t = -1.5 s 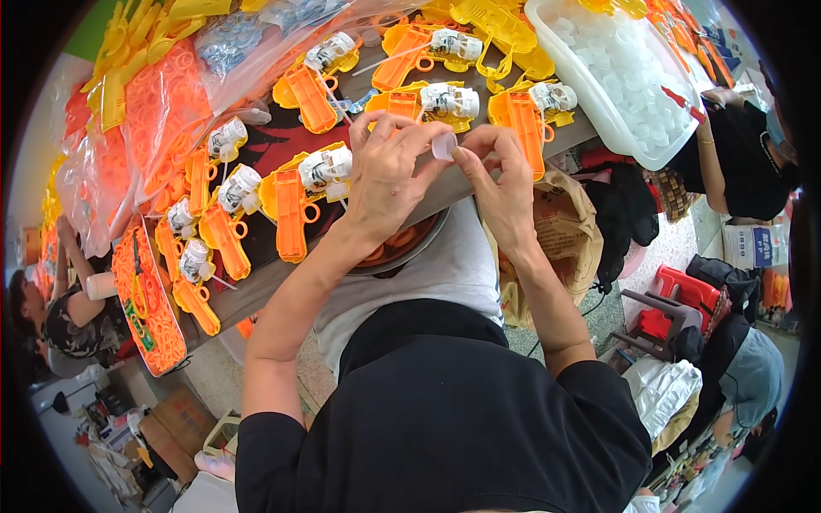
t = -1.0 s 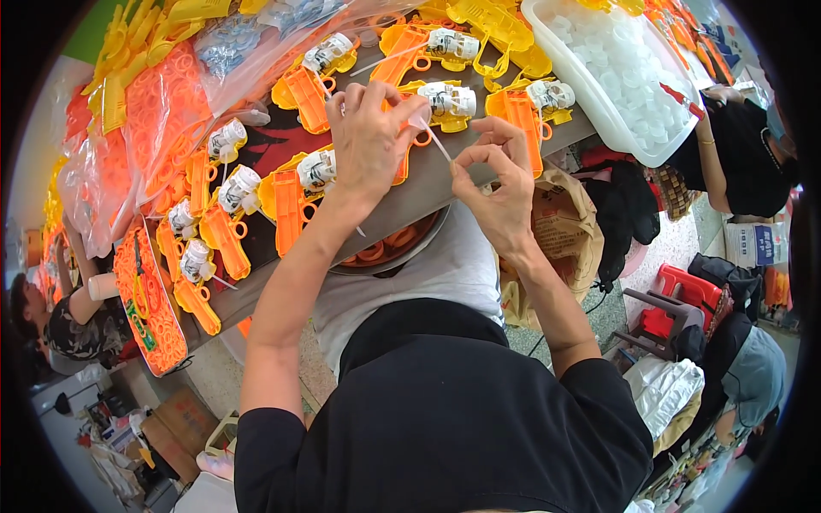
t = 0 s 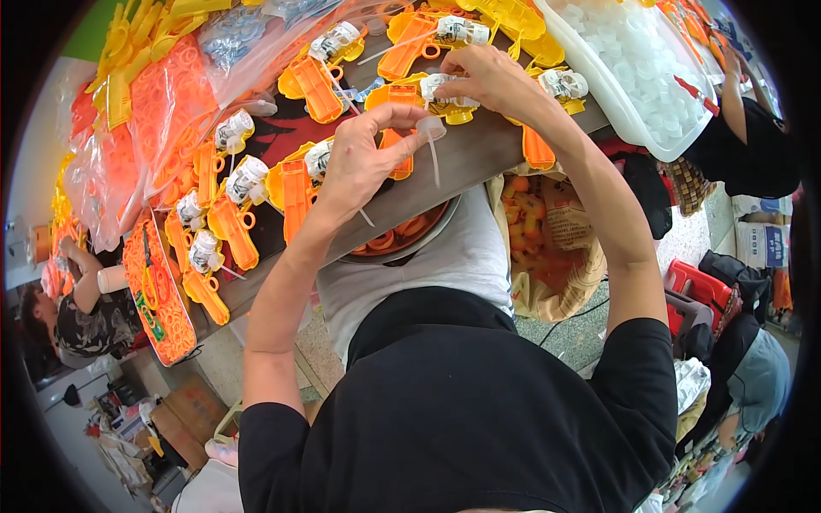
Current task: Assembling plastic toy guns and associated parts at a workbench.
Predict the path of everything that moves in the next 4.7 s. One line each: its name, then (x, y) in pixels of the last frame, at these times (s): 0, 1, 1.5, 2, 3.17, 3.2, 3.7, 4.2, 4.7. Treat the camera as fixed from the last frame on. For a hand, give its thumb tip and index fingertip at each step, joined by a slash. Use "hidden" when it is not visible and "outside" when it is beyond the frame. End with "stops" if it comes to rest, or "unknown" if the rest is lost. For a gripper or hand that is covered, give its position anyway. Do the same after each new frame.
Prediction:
small translucent white cap: (431, 128) (463, 107) (450, 119) (449, 117) (425, 115) (422, 115) (413, 121) (411, 112) (409, 106)
left hand: (432, 137)/(424, 120) (431, 123)/(458, 117) (418, 127)/(427, 111) (418, 120)/(426, 110) (417, 96)/(441, 58) (415, 97)/(439, 59) (409, 106)/(437, 70) (401, 102)/(442, 68) (404, 101)/(443, 68)
right hand: (439, 90)/(451, 72) (442, 87)/(451, 75) (430, 98)/(448, 77) (431, 91)/(451, 77) (450, 121)/(454, 66) (447, 122)/(453, 66) (442, 128)/(451, 69) (440, 121)/(452, 63) (437, 120)/(453, 65)

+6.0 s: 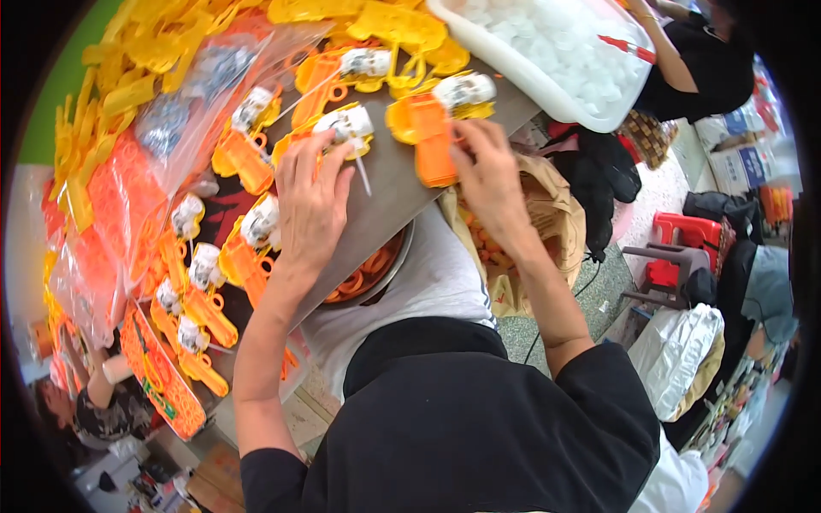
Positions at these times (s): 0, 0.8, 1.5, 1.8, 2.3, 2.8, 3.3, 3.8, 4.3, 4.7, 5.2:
orange and yellow toy gun with white mechanism: (318, 136) (320, 155) stops
orange and yellow toy gun with white mechanism: (435, 113) (423, 115) (424, 118) (424, 118) (424, 118) (424, 118) (424, 118) (420, 119) (418, 116) stops
small translucent white cap: hidden hidden (486, 144) (482, 145) (481, 153) (455, 171) (431, 142) (432, 151) (471, 132) (464, 136) (461, 134)
left hand: (351, 174)/(352, 149) (423, 198)/(429, 189) (459, 153)/(458, 143) (456, 157)/(456, 147) (473, 165)/(469, 147) (452, 181)/(461, 151) (427, 154)/(435, 127) (425, 165)/(430, 139) (447, 152)/(465, 139) (444, 151)/(462, 139) (426, 150)/(435, 133)
right hand: (457, 149)/(460, 123) (532, 49)/(542, 48) (504, 149)/(484, 127) (499, 151)/(482, 129) (492, 162)/(480, 133) (462, 175)/(462, 164) (471, 190)/(478, 184) (452, 116)/(455, 91) (451, 117)/(452, 98) stops

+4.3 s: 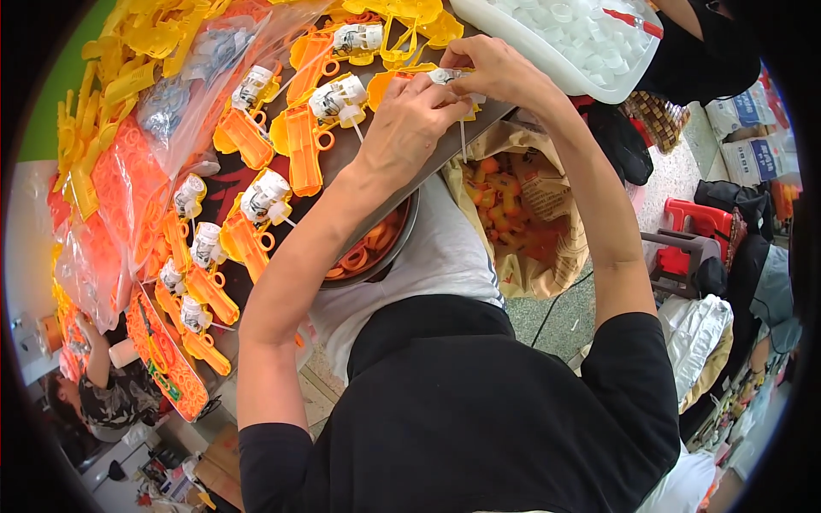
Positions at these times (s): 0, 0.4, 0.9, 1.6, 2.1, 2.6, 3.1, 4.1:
orange and yellow toy gun with white mechanism: (417, 85) (416, 82) (417, 80) (443, 81) (439, 70) stops
small translucent white cap: (472, 100) (465, 104) (463, 103) (475, 84) (483, 70) stops
left hand: (448, 121)/(466, 107) (445, 119)/(464, 108) (427, 119)/(436, 102) (315, 129)/(316, 105) (277, 147)/(279, 137) (262, 136)/(261, 133) (264, 89)/(262, 84) (276, 91)/(268, 83)
right hand: (453, 87)/(454, 68) (450, 85)/(452, 66) (452, 89)/(450, 63) (454, 82)/(444, 56) outside outside (297, 57)/(285, 57) (284, 67)/(273, 63)

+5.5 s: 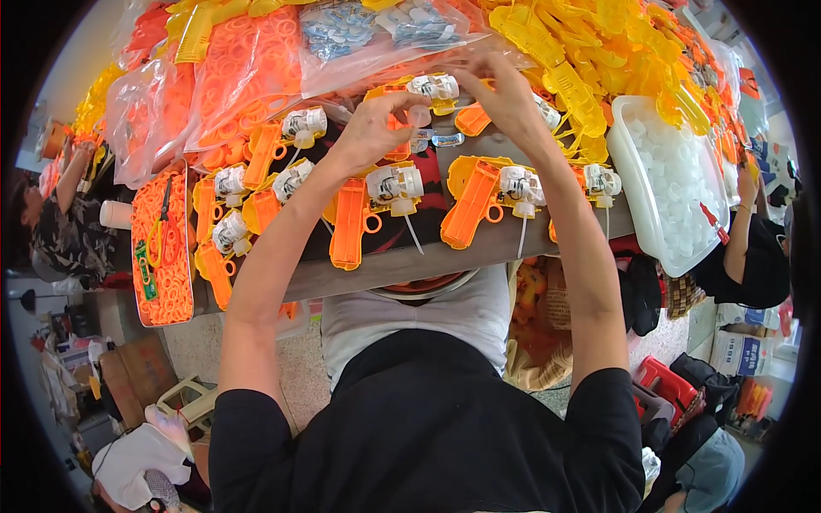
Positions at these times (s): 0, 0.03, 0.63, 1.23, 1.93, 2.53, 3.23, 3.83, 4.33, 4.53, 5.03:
orange and yellow toy gun with white mechanism: (408, 97) (408, 97) (397, 110) (379, 114) (378, 99) (382, 102) (381, 96) (391, 102) stops
small translucent white cap: (418, 117) (419, 116) (401, 106) (395, 109) (427, 103) (420, 111) (416, 109) hidden hidden hidden (421, 111)
left hand: (426, 128)/(425, 107) (426, 128)/(425, 107) (400, 108)/(403, 95) (392, 117)/(397, 102) (410, 117)/(428, 108) (389, 128)/(392, 121) (391, 119)/(401, 107) (452, 109)/(458, 104) (508, 101)/(510, 93) (524, 117)/(529, 115) (553, 108)/(554, 103)
right hand: (455, 85)/(461, 86) (448, 83)/(456, 82) (426, 94)/(433, 71) (412, 96)/(419, 78) (420, 99)/(419, 82) (413, 97)/(419, 79) (404, 94)/(415, 76) (659, 180)/(659, 175) (655, 150)/(655, 147) (656, 151)/(657, 150) (591, 125)/(579, 109)

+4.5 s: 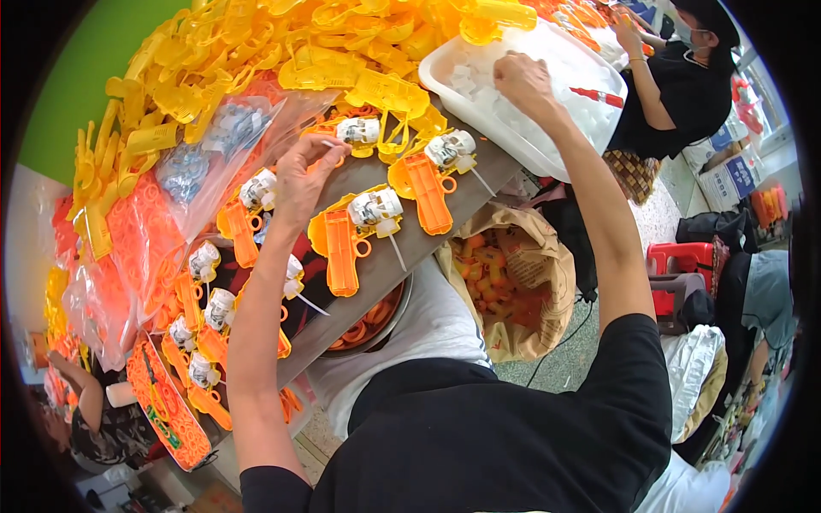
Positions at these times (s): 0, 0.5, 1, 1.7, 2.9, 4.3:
small translucent white cap: hidden (385, 117) (385, 119) (383, 123) (328, 138) (354, 144)
left hand: (339, 150)/(343, 145) (357, 123)/(358, 116) (360, 126)/(358, 118) (364, 132)/(363, 125) (334, 141)/(323, 123) (350, 151)/(352, 135)
right hand: (497, 75)/(498, 74) (399, 110)/(386, 103) (393, 103)/(376, 112) (381, 102)/(376, 120) (350, 138)/(353, 131) (351, 132)/(354, 115)

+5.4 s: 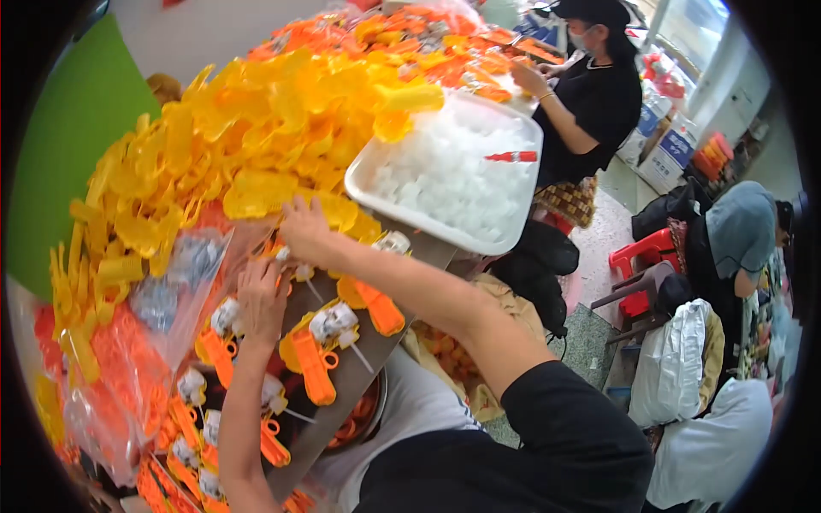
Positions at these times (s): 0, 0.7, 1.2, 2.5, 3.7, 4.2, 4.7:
orange and yellow toy gun with white mechanism: (276, 254) (277, 256) (275, 256) (273, 275) stops
orange and yellow toy gun with white mechanism: (267, 413) (267, 413) (267, 413) (267, 413) (256, 415) (252, 456) (252, 456)
yellow toy gun shell half: hidden hidden hidden hidden (286, 164) (253, 391) (268, 393)
left hand: (289, 276)/(287, 265) (284, 282)/(288, 268) (283, 283)/(290, 264) (240, 351)/(241, 331) (287, 444)/(268, 424) (256, 417)/(227, 385) (270, 418)/(252, 376)
right hand: (293, 254)/(289, 239) (284, 241)/(282, 231) (286, 238)/(278, 225) (284, 215)/(292, 203) (277, 170)/(281, 154) (261, 359)/(254, 346) (303, 364)/(281, 340)

